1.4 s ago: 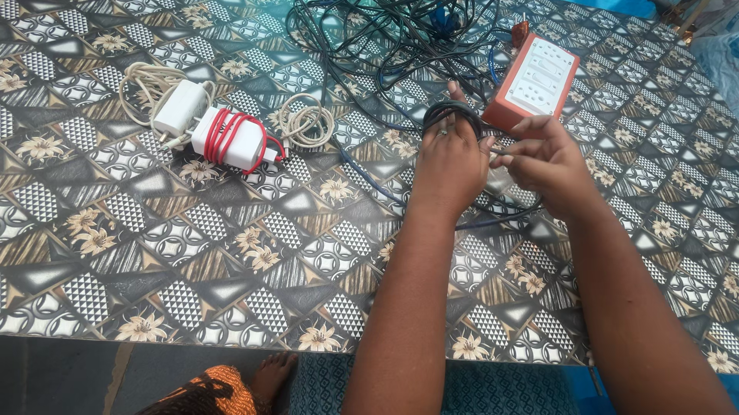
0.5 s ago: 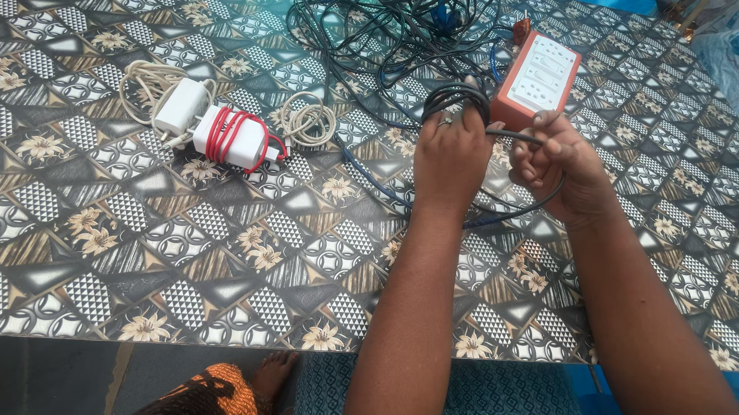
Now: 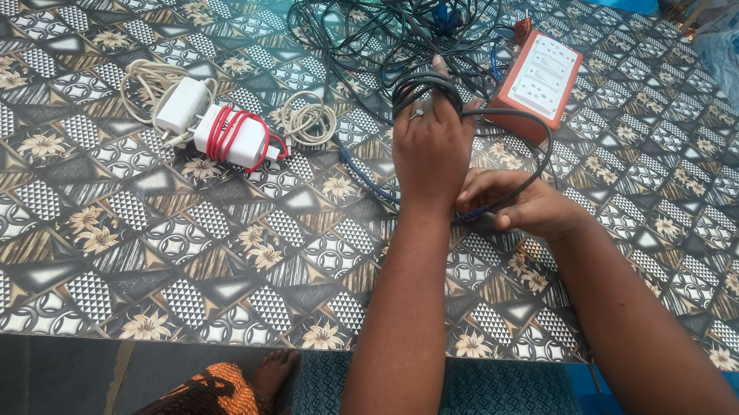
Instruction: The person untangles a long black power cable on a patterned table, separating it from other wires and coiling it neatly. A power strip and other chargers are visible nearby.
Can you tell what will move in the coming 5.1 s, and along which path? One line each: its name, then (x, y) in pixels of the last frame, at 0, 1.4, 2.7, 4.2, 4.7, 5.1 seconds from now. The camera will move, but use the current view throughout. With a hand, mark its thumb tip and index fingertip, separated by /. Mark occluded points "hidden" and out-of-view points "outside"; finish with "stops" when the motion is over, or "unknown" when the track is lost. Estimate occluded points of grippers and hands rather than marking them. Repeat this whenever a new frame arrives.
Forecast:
long black power cable: (428, 83) (521, 183) (439, 122) (406, 85) (418, 91) (396, 96)
left hand: (476, 101)/(432, 61) (537, 206)/(531, 228) (415, 88)/(442, 57) (465, 92)/(384, 50) (472, 96)/(396, 61) (426, 97)/(379, 84)
right hand: (499, 223)/(467, 202) (602, 109)/(607, 115) (478, 168)/(476, 146) (506, 178)/(488, 166) (523, 153)/(517, 141) (528, 152)/(519, 142)

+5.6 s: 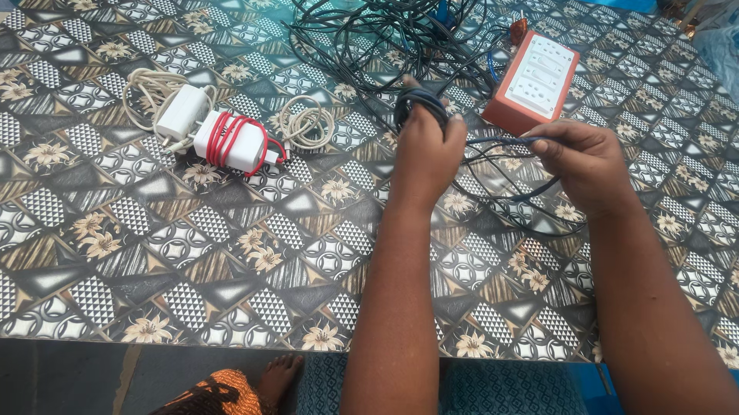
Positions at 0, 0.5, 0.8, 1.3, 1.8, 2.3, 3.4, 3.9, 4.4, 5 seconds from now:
long black power cable: (421, 100) (450, 106) (451, 109) (432, 95) (376, 90) (463, 137) (442, 109) (410, 116) (360, 103) (380, 89)
left hand: (451, 121)/(401, 80) (492, 132)/(455, 99) (510, 159)/(460, 137) (487, 122)/(453, 122) (432, 92)/(398, 92) (492, 164)/(462, 177) (428, 89)/(482, 121) (372, 85)/(410, 51) (315, 93)/(324, 62) (410, 80)/(398, 74)
right hand: (541, 146)/(532, 136) (554, 129)/(545, 123) (550, 138)/(537, 132) (520, 163)/(499, 150) (574, 122)/(549, 121) (620, 98)/(607, 86) (533, 129)/(527, 113) (493, 150)/(490, 114) (477, 165)/(463, 141) (480, 178)/(466, 157)

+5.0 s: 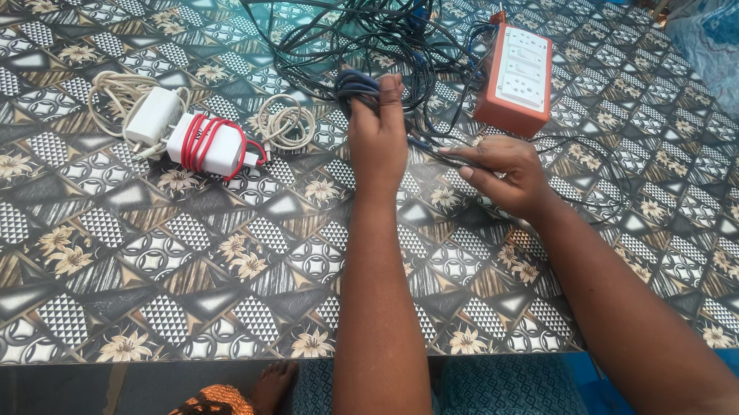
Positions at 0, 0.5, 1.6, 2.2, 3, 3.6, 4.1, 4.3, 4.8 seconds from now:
long black power cable: (359, 86) (402, 90) (416, 110) (420, 115) (454, 142) (453, 128) (465, 169) (469, 164) (490, 182)
left hand: (389, 76)/(377, 71) (453, 106)/(408, 91) (481, 155)/(427, 144) (481, 159)/(432, 155) (495, 155)/(455, 179) (486, 131)/(459, 159) (488, 132)/(491, 183) (482, 125)/(500, 167) (508, 146)/(507, 211)
right hand: (463, 173)/(449, 152) (482, 152)/(472, 142) (482, 138)/(478, 135) (481, 138)/(482, 133) (495, 140)/(502, 125) (501, 138)/(500, 128) (504, 150)/(489, 137) (509, 148)/(493, 131) (490, 207)/(439, 154)

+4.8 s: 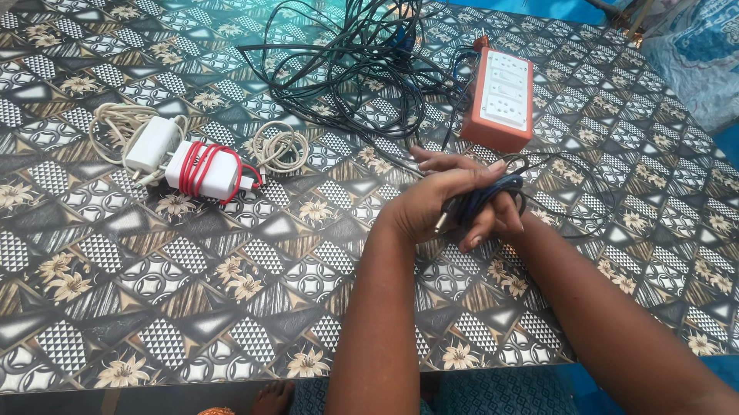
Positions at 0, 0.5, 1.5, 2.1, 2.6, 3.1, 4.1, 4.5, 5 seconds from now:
long black power cable: (477, 198) (473, 195) (430, 181) (431, 166) (365, 128) (313, 134) (376, 114) (414, 127) (412, 124)
left hand: (493, 164)/(494, 226) (484, 159)/(503, 214) (442, 141)/(461, 187) (426, 131)/(463, 179) (324, 114)/(393, 127) (267, 129)/(281, 93) (419, 133)/(394, 140) (449, 166)/(428, 158) (441, 161)/(427, 147)
right hand: (477, 223)/(429, 172) (490, 143)/(469, 145) (526, 134)/(528, 129) (511, 135)/(509, 132) (448, 174)/(450, 167) (432, 191)/(422, 185) (445, 177)/(442, 172) (462, 165)/(453, 166) (459, 179)/(447, 137)

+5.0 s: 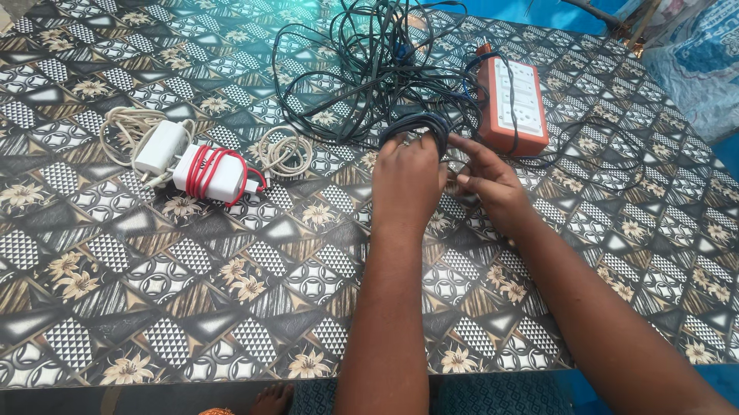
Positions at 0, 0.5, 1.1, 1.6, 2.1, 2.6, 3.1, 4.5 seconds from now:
long black power cable: (416, 124) (430, 123) (449, 128) (347, 140) (397, 133) (423, 146) (454, 166) (472, 173)
left hand: (444, 162)/(430, 148) (458, 157)/(441, 139) (469, 160)/(459, 148) (380, 118)/(378, 135) (436, 142)/(422, 158) (456, 168)/(440, 167) (479, 180)/(468, 191) (490, 178)/(487, 204)
right hand: (462, 180)/(450, 138) (497, 142)/(464, 136) (510, 136)/(486, 125) (526, 140)/(527, 138) (499, 145)/(501, 119) (478, 152)/(466, 150) (488, 154)/(483, 139) (499, 147)/(474, 153)

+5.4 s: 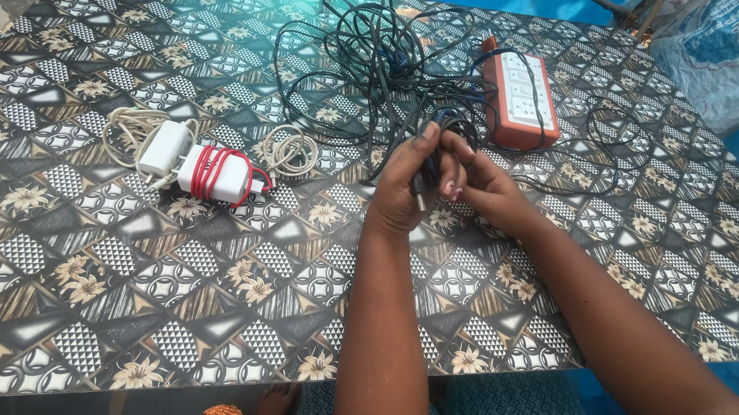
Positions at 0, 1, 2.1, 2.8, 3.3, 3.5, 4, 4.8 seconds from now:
long black power cable: (439, 144) (405, 135) (441, 130) (417, 154) (432, 155) (425, 154) (425, 151) (415, 152)
left hand: (428, 123)/(463, 154) (383, 108)/(399, 84) (472, 158)/(449, 141) (458, 155)/(430, 177) (474, 180)/(446, 174) (465, 184)/(439, 177) (456, 186)/(435, 177) (455, 173)/(442, 168)
right hand: (453, 190)/(449, 139) (436, 195)/(425, 172) (450, 190)/(453, 172) (459, 181)/(454, 162) (473, 179)/(463, 159) (466, 181)/(460, 166) (489, 158)/(481, 154) (394, 132)/(434, 43)

